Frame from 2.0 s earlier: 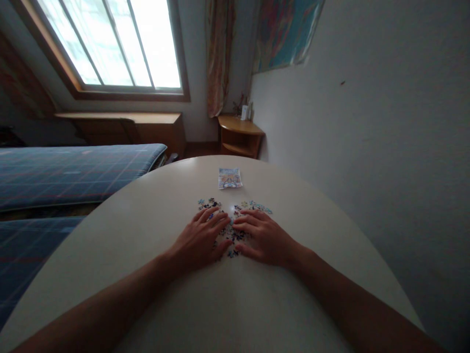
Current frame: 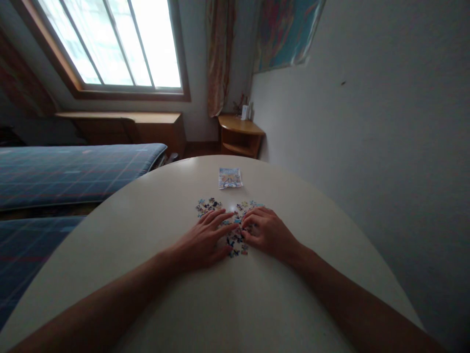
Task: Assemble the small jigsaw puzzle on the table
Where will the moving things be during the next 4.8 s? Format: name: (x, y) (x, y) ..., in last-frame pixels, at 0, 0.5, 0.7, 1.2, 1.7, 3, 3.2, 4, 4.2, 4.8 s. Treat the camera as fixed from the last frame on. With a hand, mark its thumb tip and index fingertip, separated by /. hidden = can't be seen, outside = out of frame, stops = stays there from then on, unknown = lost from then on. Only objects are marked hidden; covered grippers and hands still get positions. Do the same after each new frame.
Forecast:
pile of small jigsaw pieces: (232, 224) (234, 224) (234, 226) (232, 226) (231, 228) (226, 238) stops
left hand: (228, 248)/(240, 227) (227, 243)/(239, 229) (227, 239)/(234, 224) (218, 225)/(216, 207) (224, 231)/(225, 209) unknown
right hand: (243, 231)/(243, 229) (254, 229)/(258, 228) (257, 232)/(260, 231) (242, 238)/(245, 210) (241, 254)/(240, 213) (237, 275)/(228, 226) unknown

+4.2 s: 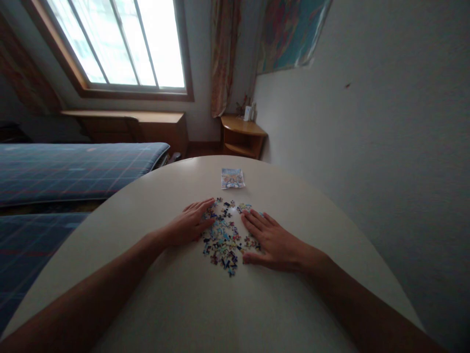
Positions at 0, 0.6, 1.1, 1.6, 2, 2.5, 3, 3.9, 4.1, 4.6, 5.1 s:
pile of small jigsaw pieces: (225, 236) (225, 236) (225, 236) (226, 236) (227, 235) (229, 228) (228, 222) (230, 220) (230, 219) stops
left hand: (214, 220)/(217, 202) (212, 218)/(215, 199) (204, 227)/(212, 201) (210, 232)/(218, 207) (219, 241)/(225, 211) (223, 242)/(223, 207) (239, 262)/(239, 223) (227, 236)/(226, 209) (229, 237)/(229, 213) (227, 232)/(226, 213) (222, 222)/(216, 207)

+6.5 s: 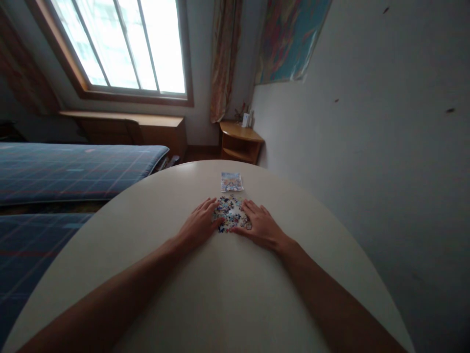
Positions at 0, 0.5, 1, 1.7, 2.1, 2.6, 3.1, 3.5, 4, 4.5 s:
dark jigsaw piece: hidden hidden hidden hidden hidden (249, 233) (249, 233) (249, 233) (238, 234) (233, 238)
left hand: (222, 218)/(220, 204) (216, 219)/(214, 206) (223, 224)/(221, 206) (226, 234)/(218, 211) (227, 226)/(219, 204) (217, 222)/(215, 208) (235, 254)/(246, 236) (234, 267)/(252, 235) (231, 241)/(239, 239) (228, 236)/(231, 235)
right hand: (231, 229)/(239, 203) (234, 227)/(230, 211) (233, 223)/(234, 205) (232, 228)/(231, 210) (231, 226)/(234, 204) (240, 221)/(242, 204) (254, 204)/(252, 200) (256, 208)/(252, 206) (244, 228)/(239, 226) (237, 239)/(235, 236)

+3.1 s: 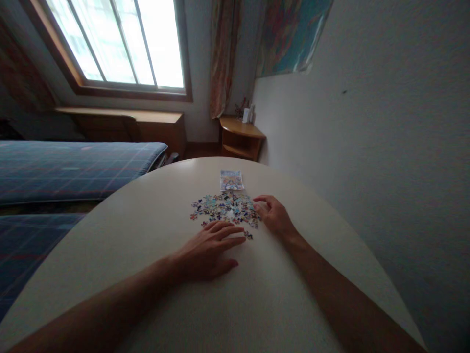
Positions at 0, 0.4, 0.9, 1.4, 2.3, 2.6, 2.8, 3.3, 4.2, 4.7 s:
dark jigsaw piece: (250, 236) (250, 237) (238, 238) (232, 241) (229, 247) stops
tan jigsaw piece: (246, 233) hidden hidden hidden hidden hidden hidden hidden (220, 247) (220, 247)
pink and blue jigsaw piece: hidden hidden hidden hidden hidden hidden (262, 208) (263, 214) (255, 227) (241, 242)
left hand: (234, 261)/(246, 240) (233, 275)/(253, 240) (230, 246)/(238, 243) (227, 240)/(230, 239) (222, 248)/(228, 249) (222, 248)/(229, 250) (224, 250)/(228, 250) (223, 246)/(226, 249) (201, 226)/(203, 220) (201, 225)/(205, 219)
right hand: (255, 204)/(253, 200) (257, 209)/(253, 207) (244, 231)/(239, 229) (237, 243)/(234, 240) (256, 217)/(251, 215) (260, 210)/(256, 207) (261, 208)/(258, 205) (263, 212)/(259, 211) (256, 227)/(255, 227) (242, 247)/(237, 242)

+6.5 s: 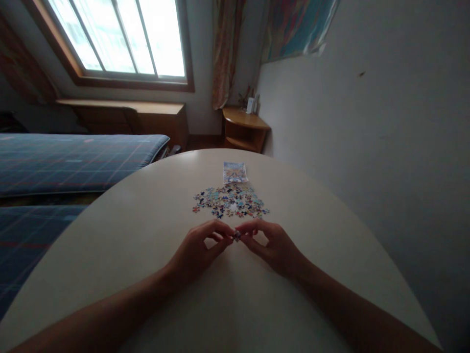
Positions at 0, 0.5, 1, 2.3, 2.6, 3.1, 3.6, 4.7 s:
right hand: (243, 237)/(235, 231) (243, 236)/(234, 232) (243, 235)/(235, 229) (241, 242)/(239, 236) (241, 241)/(239, 237) (242, 242)/(239, 237) stops

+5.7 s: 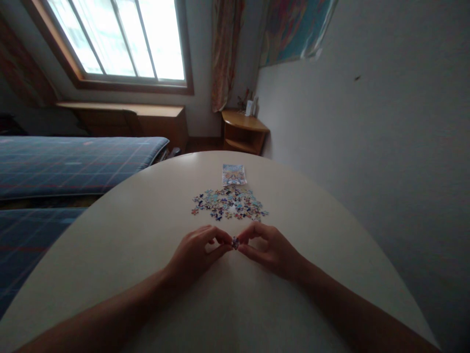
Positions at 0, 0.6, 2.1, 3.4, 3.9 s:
pink and blue jigsaw piece: (236, 243) (249, 238) (252, 244) (253, 247) hidden
pale multicolored jigsaw piece: hidden hidden hidden (254, 227) (234, 238)
left hand: (228, 245)/(229, 243) (227, 249)/(235, 248) (221, 242)/(227, 246) (221, 237)/(226, 226) (229, 242)/(234, 234)
right hand: (239, 248)/(239, 243) (253, 239)/(247, 236) (251, 247)/(251, 245) (257, 228)/(257, 227) (239, 240)/(238, 241)

